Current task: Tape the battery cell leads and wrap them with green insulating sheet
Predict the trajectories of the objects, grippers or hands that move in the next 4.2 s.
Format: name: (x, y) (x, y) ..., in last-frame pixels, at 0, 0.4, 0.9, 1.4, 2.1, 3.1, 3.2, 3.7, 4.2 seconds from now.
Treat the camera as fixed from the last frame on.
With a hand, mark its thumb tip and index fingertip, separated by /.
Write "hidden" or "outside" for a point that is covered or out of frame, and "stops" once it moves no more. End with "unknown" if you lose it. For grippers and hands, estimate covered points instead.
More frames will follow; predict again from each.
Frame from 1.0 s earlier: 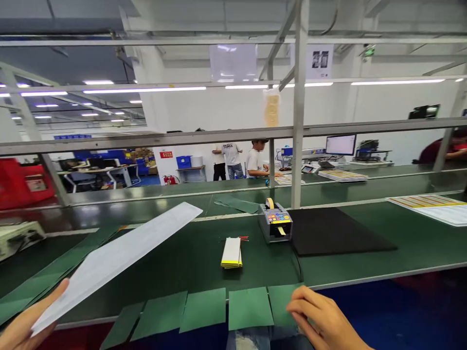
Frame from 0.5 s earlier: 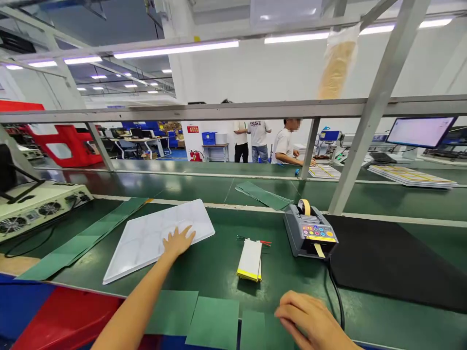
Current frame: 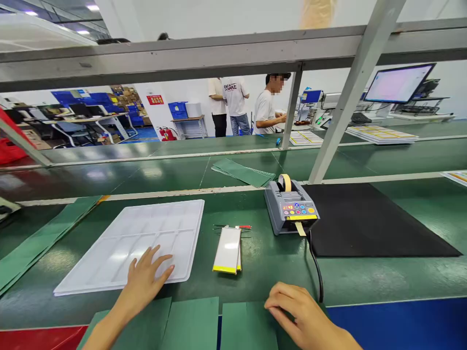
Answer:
white plastic compartment tray: (139, 243) (149, 242) stops
silver battery cell with yellow edge: (228, 249) (233, 242) (209, 277) (228, 316) outside outside outside outside outside
piece of yellow tape: (300, 228) (300, 228) (312, 234) (292, 230) (283, 325) (272, 324) (270, 323) (274, 334) (268, 334)
piece of yellow tape: hidden hidden (306, 222) (286, 241) (252, 273) (272, 262) (270, 263) (266, 264) (256, 267)
left hand: (171, 266)/(173, 257) (242, 249)/(224, 229) (219, 269)/(220, 255) unknown
right hand: (274, 309)/(267, 313) (316, 230)/(314, 233) (316, 247)/(316, 244) (303, 240)/(310, 219) (279, 334)/(258, 281) (274, 321)/(274, 271) (274, 322)/(272, 272) (276, 332)/(268, 275) (267, 335)/(259, 278)

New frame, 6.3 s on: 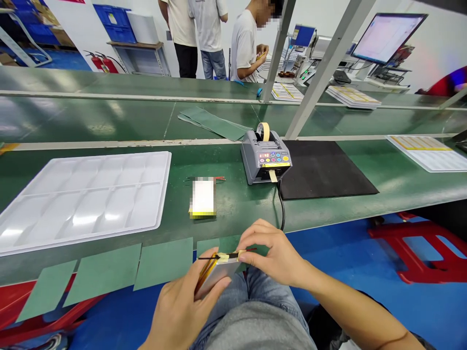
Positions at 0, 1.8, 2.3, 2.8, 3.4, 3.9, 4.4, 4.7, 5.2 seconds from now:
silver battery cell with yellow edge: (217, 275) (132, 219) (195, 258) (260, 299) (288, 291) (287, 284) stops
piece of yellow tape: (223, 258) hidden hidden (254, 264) hidden hidden hidden hidden hidden
piece of yellow tape: (242, 254) hidden hidden (276, 272) hidden hidden hidden hidden hidden
left hand: (223, 278)/(215, 252) (139, 197)/(132, 195) unknown
right hand: (239, 257)/(238, 255) (246, 243)/(243, 230) (304, 233)/(303, 240) (295, 236)/(291, 241) (306, 258)/(289, 258) (297, 267)/(289, 253) stops

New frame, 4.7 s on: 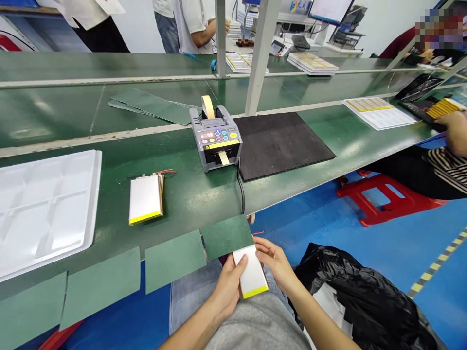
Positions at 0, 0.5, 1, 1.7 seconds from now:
silver battery cell with yellow edge: (250, 270) (251, 269) (250, 272) (233, 284)
green insulating sheet: (227, 236) (227, 236) (227, 236) (250, 264)
left hand: (249, 254)/(247, 245) (249, 252)/(247, 243) (246, 249)/(246, 247) (245, 279)/(240, 256)
right hand: (255, 251)/(251, 239) (255, 249)/(250, 236) (249, 242)/(250, 240) (268, 253)/(270, 239)

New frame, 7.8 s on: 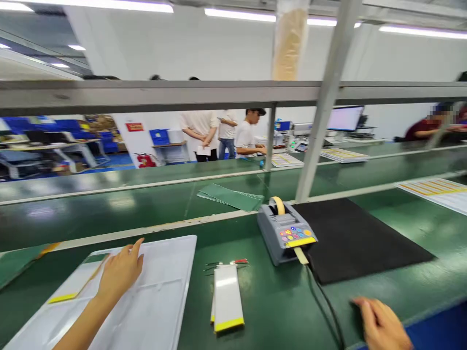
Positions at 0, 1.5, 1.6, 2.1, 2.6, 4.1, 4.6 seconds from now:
silver battery cell with yellow edge: (228, 297) outside outside outside outside outside outside
piece of yellow tape: (301, 255) (290, 298) (313, 347) outside outside outside outside
piece of yellow tape: hidden (312, 270) (310, 277) (281, 346) (283, 311) outside outside
left hand: (137, 255)/(139, 242) outside outside outside outside outside outside
right hand: (361, 304)/(354, 306) (312, 309)/(311, 270) (321, 346)/(309, 286) outside/(287, 349) outside/(287, 316) outside outside

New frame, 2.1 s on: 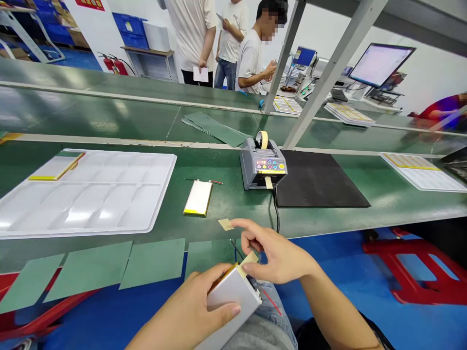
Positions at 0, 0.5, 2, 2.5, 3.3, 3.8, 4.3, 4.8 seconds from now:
silver battery cell with yellow edge: (228, 305) (224, 306) (217, 286) (225, 282) (227, 289) (226, 285) (218, 287) (213, 283)
piece of yellow tape: (249, 261) (242, 257) (228, 246) (237, 254) (234, 271) (233, 267) (225, 259) (221, 263)
piece of yellow tape: (225, 225) (235, 207) (248, 254) (248, 266) (247, 285) (246, 277) (246, 263) (238, 264)
left hand: (235, 305)/(241, 276) (230, 299)/(237, 271) (222, 278)/(220, 258) (228, 287)/(226, 262) (225, 296)/(228, 254) (226, 289)/(226, 264) (222, 282)/(216, 258) (218, 285)/(211, 260)
right hand: (247, 268)/(229, 226) (241, 267)/(237, 210) (241, 262)/(245, 241) (236, 257)/(236, 249) (234, 272)/(239, 272) (236, 262)/(239, 268) (241, 247)/(243, 239) (235, 266)/(235, 264)

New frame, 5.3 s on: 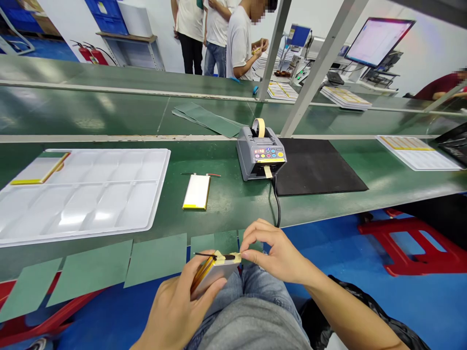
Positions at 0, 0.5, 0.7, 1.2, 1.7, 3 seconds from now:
silver battery cell with yellow edge: (215, 275) (219, 286) (221, 282) (265, 299) (257, 286) (249, 291)
green insulating sheet: (244, 237) (244, 237) (244, 237) (244, 237) (244, 237) (257, 254)
piece of yellow tape: (220, 257) (225, 273) (225, 266) (257, 273) hidden hidden
piece of yellow tape: (238, 257) (240, 267) (245, 265) (275, 273) hidden hidden
left hand: (219, 279)/(210, 256) (222, 292)/(217, 268) (227, 285)/(217, 262) (267, 292)/(263, 276) (260, 263)/(258, 263) (254, 273)/(251, 258)
right hand: (242, 256)/(242, 254) (240, 270)/(243, 266) (247, 267)/(241, 263) (274, 287)/(273, 274) (269, 245)/(259, 248) (285, 257)/(282, 235)

